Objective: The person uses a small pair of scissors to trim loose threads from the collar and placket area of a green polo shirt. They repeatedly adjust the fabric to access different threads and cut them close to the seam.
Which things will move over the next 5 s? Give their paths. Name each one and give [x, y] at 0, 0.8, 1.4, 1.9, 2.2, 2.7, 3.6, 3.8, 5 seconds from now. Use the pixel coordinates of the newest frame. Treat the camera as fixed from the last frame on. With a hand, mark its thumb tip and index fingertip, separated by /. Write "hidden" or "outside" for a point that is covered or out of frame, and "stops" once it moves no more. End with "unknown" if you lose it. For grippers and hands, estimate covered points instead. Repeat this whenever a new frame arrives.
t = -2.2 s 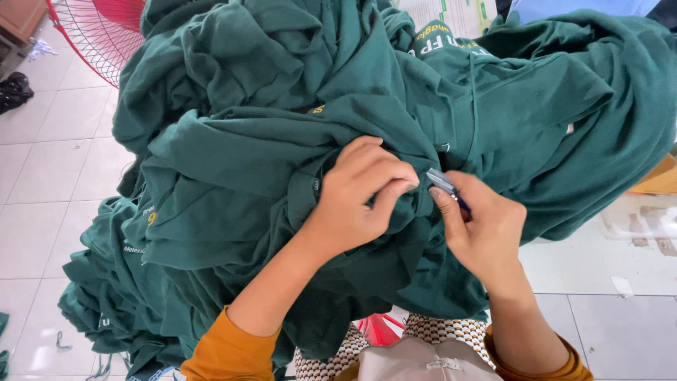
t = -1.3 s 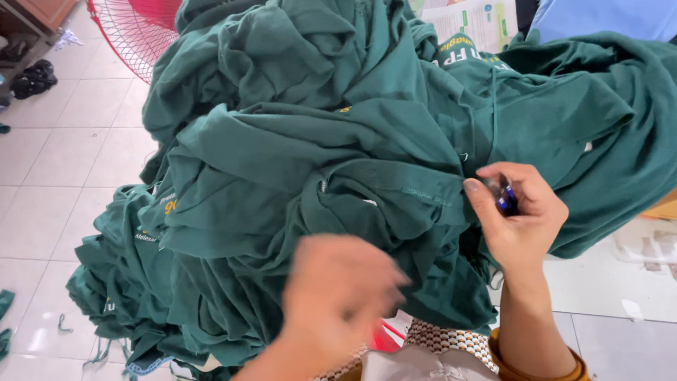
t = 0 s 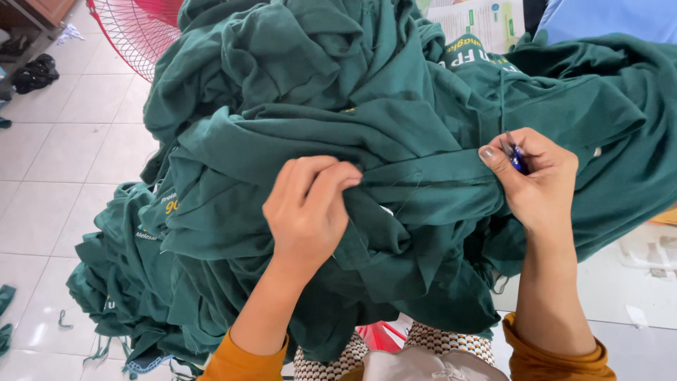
small blue thread snips: [515, 156] [516, 184] [376, 208] [457, 185] [517, 168] [474, 191] [453, 186] [452, 187] [434, 199]
green polo shirt: [344, 180] [329, 187] [320, 187] [326, 187] [326, 187] [335, 182] [327, 190] [324, 192] [335, 193]
left hand: [337, 159]/[353, 173] [307, 223]/[330, 238] [314, 245]/[336, 260] [338, 287]/[355, 302] [417, 231]/[407, 219] [399, 188]/[397, 192] [398, 198]/[400, 204] [394, 195]/[397, 200] [401, 203]/[403, 210]
right hand: [483, 148]/[494, 158] [480, 158]/[496, 171] [361, 210]/[374, 201] [452, 184]/[456, 189] [515, 177]/[495, 182] [449, 190]/[457, 185] [434, 188]/[448, 184] [435, 188]/[449, 183] [420, 200]/[436, 190]

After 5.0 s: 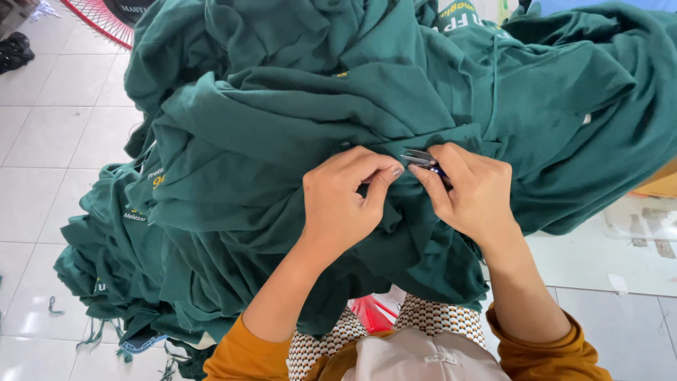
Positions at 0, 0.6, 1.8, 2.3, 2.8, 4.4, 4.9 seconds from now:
small blue thread snips: [427, 165] [470, 144] [432, 165] [444, 166] [441, 230] hidden hidden
green polo shirt: [328, 153] [326, 155] [327, 151] [322, 152] [331, 159] [429, 176] [437, 130]
left hand: [395, 165]/[397, 172] [348, 237]/[335, 260] [401, 148]/[401, 152] [400, 168]/[398, 184] [334, 183]/[323, 172] [279, 182]/[286, 155] [274, 203]/[258, 181]
right hand: [414, 166]/[429, 156] [452, 142]/[453, 156] [421, 168]/[436, 166] [434, 164]/[436, 163] [404, 221]/[412, 204] [583, 228]/[628, 201] unknown

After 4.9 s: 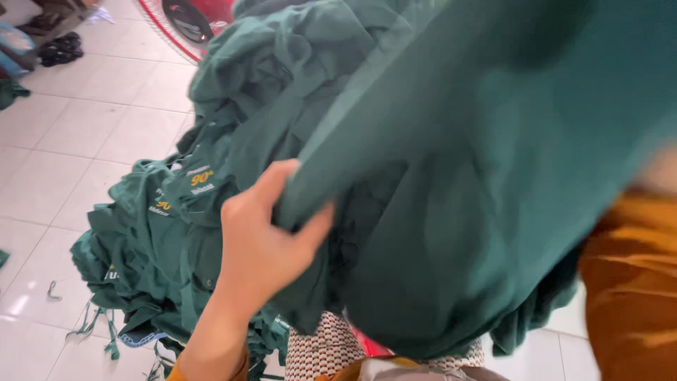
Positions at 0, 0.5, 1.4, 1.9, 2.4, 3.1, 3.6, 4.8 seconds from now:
small blue thread snips: hidden hidden [399, 281] [537, 146] [527, 196] [521, 280] [425, 334] [571, 219]
green polo shirt: [476, 159] [396, 151] [393, 157] [400, 153] [401, 155] [396, 167] [406, 161] [406, 150]
left hand: [323, 205]/[312, 184] [296, 251]/[300, 244] [263, 274]/[270, 270] [414, 215]/[384, 190] [326, 187]/[324, 190] [268, 185]/[268, 172] [437, 91]/[453, 67] [395, 306]/[392, 308]

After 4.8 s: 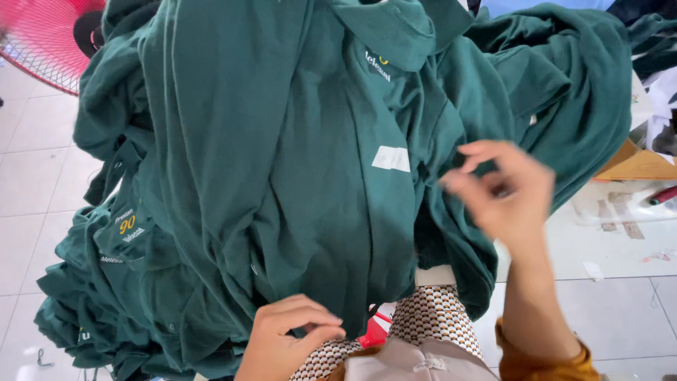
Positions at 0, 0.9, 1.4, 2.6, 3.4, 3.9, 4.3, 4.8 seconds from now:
small blue thread snips: [501, 190] [482, 316] [507, 183] [509, 277] [325, 278] [397, 308] [327, 331] [392, 274]
green polo shirt: [323, 153] [325, 152] [323, 158] [327, 188] [319, 194] [324, 194] stops
left hand: [343, 323]/[341, 326] [373, 285]/[391, 287] [452, 261]/[442, 230] [212, 297]/[217, 293] [234, 309]/[249, 306] [262, 307]/[272, 305] [263, 311]/[270, 305] [266, 304]/[255, 299]
right hand: [453, 166]/[463, 160] [443, 310]/[470, 306] [498, 157]/[499, 159] [481, 259]/[489, 271] [291, 281]/[294, 277] [367, 312]/[362, 314] [297, 320]/[295, 328] [364, 263]/[373, 255]

